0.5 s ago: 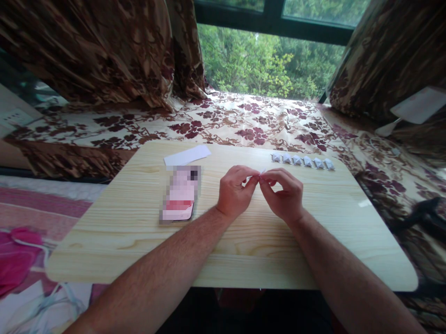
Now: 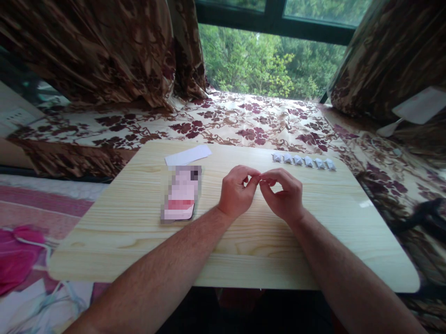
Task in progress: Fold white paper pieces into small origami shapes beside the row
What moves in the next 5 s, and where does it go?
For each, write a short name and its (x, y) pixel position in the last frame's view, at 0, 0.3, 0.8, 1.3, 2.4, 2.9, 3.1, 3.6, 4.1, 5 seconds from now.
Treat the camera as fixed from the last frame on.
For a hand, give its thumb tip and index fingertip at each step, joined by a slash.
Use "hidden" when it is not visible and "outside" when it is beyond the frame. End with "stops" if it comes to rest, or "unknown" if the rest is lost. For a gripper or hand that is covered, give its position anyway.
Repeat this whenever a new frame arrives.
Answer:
small white folded paper: (261, 175) (261, 174) (261, 175) (259, 179) (258, 186) (257, 187) (257, 187) (256, 187) stops
left hand: (260, 177)/(261, 177) (260, 176)/(261, 175) (260, 176)/(260, 175) (258, 174)/(258, 175) (262, 175)/(257, 172) (260, 173)/(255, 170) (260, 173)/(255, 170) (260, 173)/(254, 171) (262, 174)/(257, 173) (258, 173)/(255, 177)

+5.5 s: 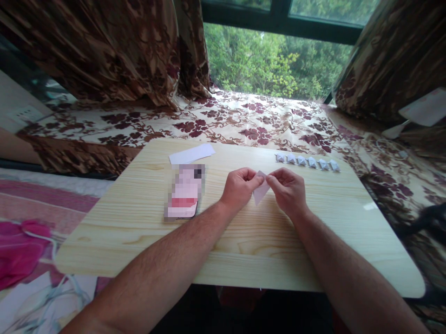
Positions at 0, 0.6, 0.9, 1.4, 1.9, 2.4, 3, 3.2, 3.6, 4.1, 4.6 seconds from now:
small white folded paper: (261, 190) (263, 196) (265, 187) (261, 184) (263, 182) (268, 180) (264, 176) (264, 176) (262, 175) (260, 187) (263, 187)
left hand: (267, 176)/(260, 182) (272, 183)/(262, 190) (267, 181)/(260, 187) (269, 186)/(263, 188) (268, 180)/(259, 187) (267, 182)/(261, 186) (263, 179)/(259, 176) (261, 176)/(255, 167) (257, 170)/(252, 165) (260, 172)/(255, 162) (264, 175)/(266, 175)
right hand: (268, 177)/(269, 181) (267, 179)/(266, 181) (266, 177)/(267, 180) (268, 176)/(269, 180) (267, 176)/(267, 178) (274, 173)/(274, 176) (270, 173)/(270, 181) (272, 173)/(270, 182) (272, 174)/(267, 182) (264, 182)/(266, 164) (265, 180)/(266, 166)

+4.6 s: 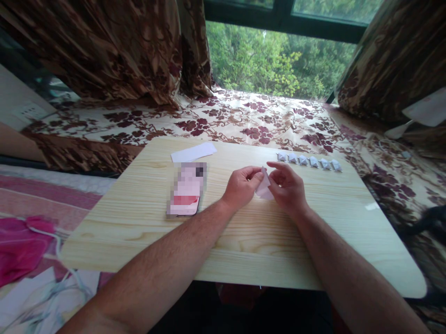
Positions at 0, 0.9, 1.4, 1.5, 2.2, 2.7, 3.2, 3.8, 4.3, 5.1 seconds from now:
small white folded paper: (264, 186) (269, 178) (266, 181) (265, 180) (268, 176) (269, 173) (267, 172) (266, 173) (266, 177) (264, 179)
left hand: (265, 174)/(268, 174) (270, 180)/(268, 170) (266, 178)/(266, 173) (264, 178)/(263, 172) (265, 176)/(263, 171) (267, 178)/(267, 164) (264, 174)/(263, 169) (263, 170)/(262, 168) (265, 177)/(262, 177) (262, 177)/(260, 179)
right hand: (267, 178)/(268, 164) (276, 172)/(277, 167) (270, 176)/(273, 172) (270, 176)/(274, 172) (276, 171)/(279, 169) (277, 171)/(279, 165) (281, 171)/(286, 158) (271, 174)/(273, 170) (271, 176)/(270, 169) (270, 177)/(265, 175)

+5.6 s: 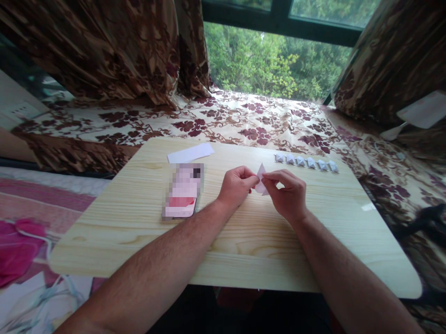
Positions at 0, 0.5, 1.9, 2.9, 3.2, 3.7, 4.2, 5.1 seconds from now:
left hand: (259, 179)/(255, 182) (258, 178)/(255, 181) (253, 170)/(252, 172) (260, 176)/(262, 177) (260, 177)/(262, 178) (259, 176)/(260, 177) stops
right hand: (266, 179)/(262, 177) (265, 180)/(262, 180) (259, 188)/(257, 187) (265, 182)/(262, 179) (266, 182)/(263, 181) (266, 182)/(262, 180) (265, 179)/(264, 180) (264, 179)/(266, 170)

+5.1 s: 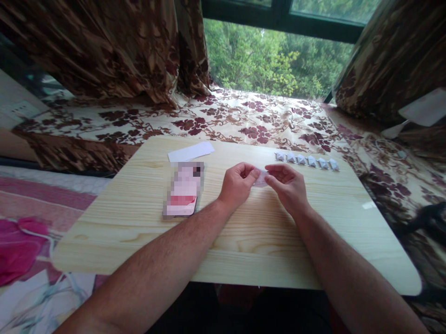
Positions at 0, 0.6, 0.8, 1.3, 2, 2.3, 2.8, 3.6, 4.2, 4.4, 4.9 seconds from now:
right hand: (264, 177)/(267, 168) (266, 176)/(265, 176) (265, 175)/(264, 177) (265, 176)/(264, 179) stops

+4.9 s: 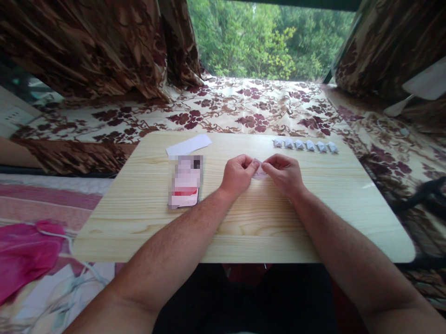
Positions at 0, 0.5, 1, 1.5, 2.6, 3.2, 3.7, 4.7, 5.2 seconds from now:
small white folded paper: (260, 172) (260, 170) (262, 162) (264, 168) (261, 164) (262, 162) (258, 167) (255, 170) (257, 170)
left hand: (260, 162)/(256, 169) (262, 161)/(257, 166) (268, 170)/(261, 162) (265, 174)/(263, 162) (263, 163)/(256, 156) (258, 160)/(256, 158) (256, 159)/(257, 154) (256, 162)/(257, 156) (258, 165)/(259, 156)
right hand: (263, 165)/(264, 168) (264, 163)/(265, 166) (268, 158)/(269, 161) (266, 160)/(267, 162) (264, 163)/(265, 169) (267, 157)/(265, 166) (266, 160)/(265, 152) (260, 168)/(259, 165) (261, 165)/(261, 165)

